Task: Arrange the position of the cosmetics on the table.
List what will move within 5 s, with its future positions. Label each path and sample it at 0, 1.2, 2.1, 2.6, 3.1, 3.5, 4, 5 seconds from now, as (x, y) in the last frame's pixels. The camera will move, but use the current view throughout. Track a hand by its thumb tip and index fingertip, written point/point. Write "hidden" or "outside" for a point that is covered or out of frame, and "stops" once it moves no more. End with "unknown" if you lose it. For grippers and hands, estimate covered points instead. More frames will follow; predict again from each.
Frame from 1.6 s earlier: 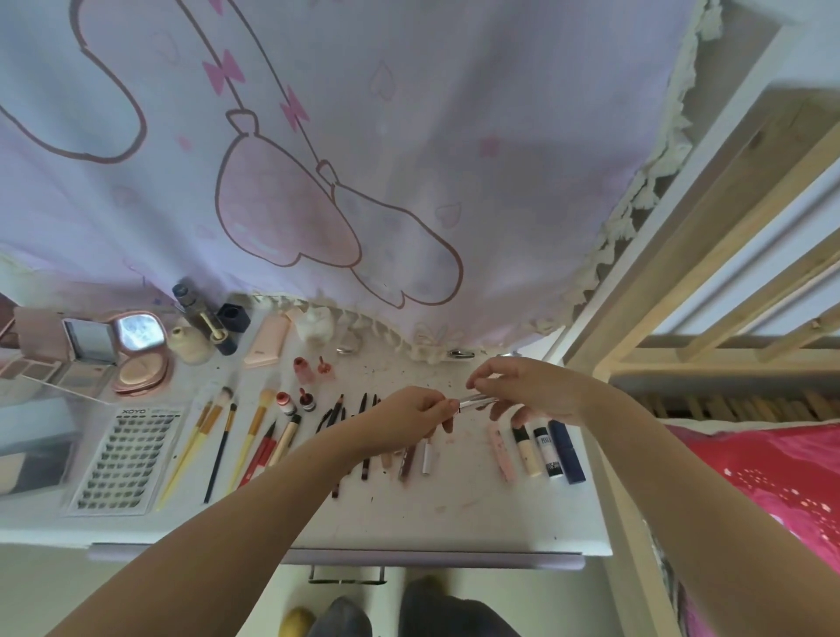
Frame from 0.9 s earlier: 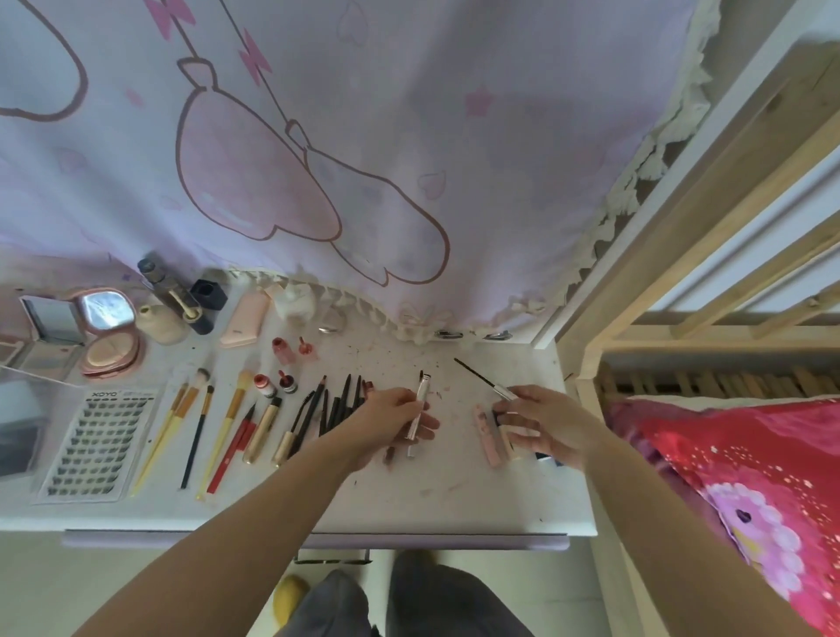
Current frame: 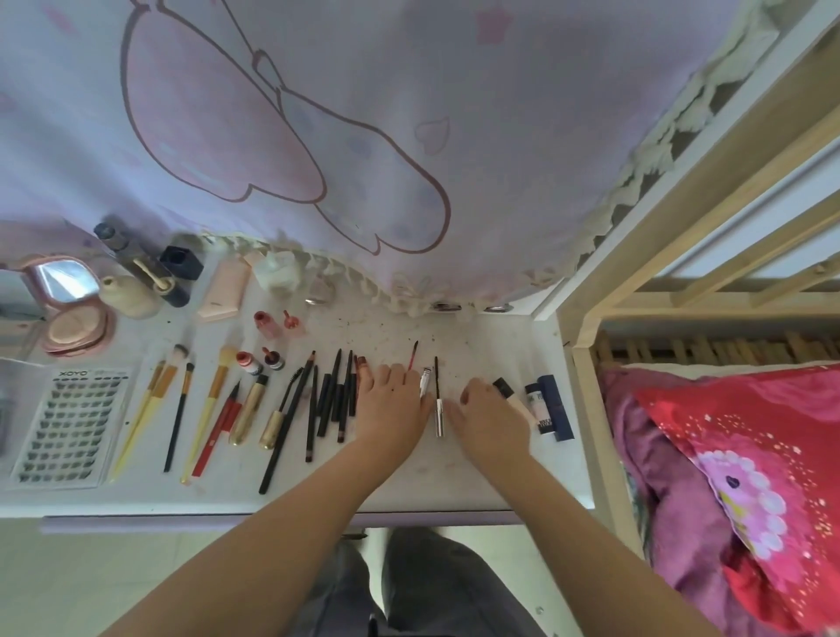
pink lip gloss tube: hidden (453, 408) (465, 340) (475, 343) stops
beige lip gloss with black cap: (513, 401) (513, 401) (513, 401) (513, 401) (471, 410) (479, 413) (470, 422) (460, 403)
left hand: (427, 387)/(411, 375) (434, 417)/(426, 440) (470, 337)/(459, 332) (461, 352)/(448, 332) (468, 402)/(458, 392) (468, 396)/(462, 394) (467, 407)/(463, 407) (467, 400)/(464, 399)
right hand: (450, 388)/(467, 390) (496, 371)/(506, 394) (483, 338)/(485, 342) (495, 357)/(497, 347) (464, 394)/(469, 386) (468, 369)/(479, 400) (474, 389)/(465, 390) (541, 394)/(534, 385)

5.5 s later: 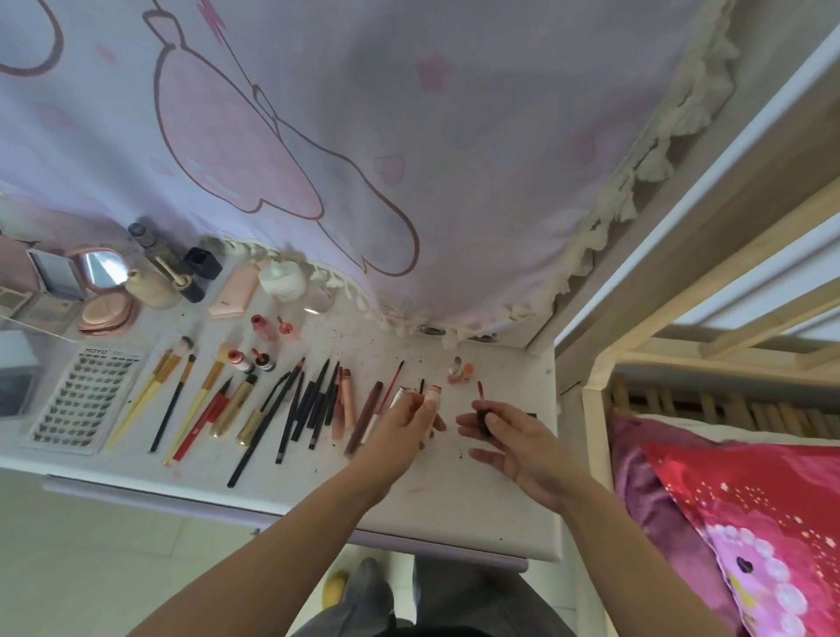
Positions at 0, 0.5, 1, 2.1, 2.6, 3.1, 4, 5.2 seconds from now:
pale pink lip tint with black cap: (511, 456) (511, 456) (511, 456) (449, 449) (439, 456) (441, 448) (436, 437) (434, 432)
dark navy square lipstick: (532, 465) (532, 465) (532, 465) (532, 465) (532, 465) (532, 465) (532, 465) (534, 421)
left hand: (436, 393)/(443, 410) (443, 390)/(436, 382) (430, 405)/(418, 394) (447, 447)/(443, 459) (439, 456)/(440, 451) (438, 451)/(440, 449) (438, 434)/(435, 423) (537, 431)/(524, 419)
right hand: (487, 415)/(469, 406) (461, 406)/(463, 395) (495, 396)/(489, 383) (458, 428)/(459, 439) (452, 430)/(454, 446) (476, 421)/(468, 441) (456, 447)/(456, 438) (529, 391)/(538, 389)

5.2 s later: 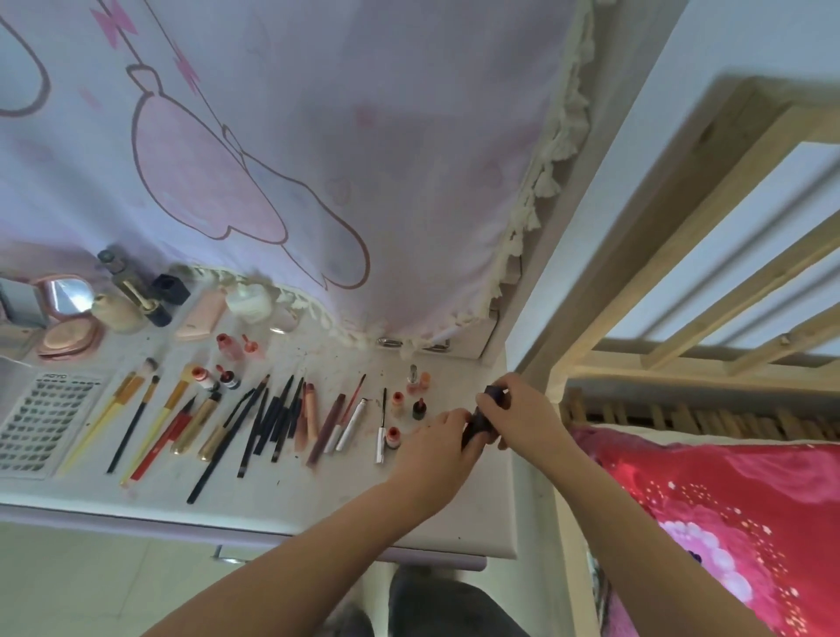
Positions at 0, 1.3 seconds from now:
dark navy square lipstick: (480, 415) (444, 444)
left hand: (484, 426)/(474, 418) (463, 441)/(447, 427)
right hand: (477, 391)/(486, 390) (471, 412)/(470, 396)

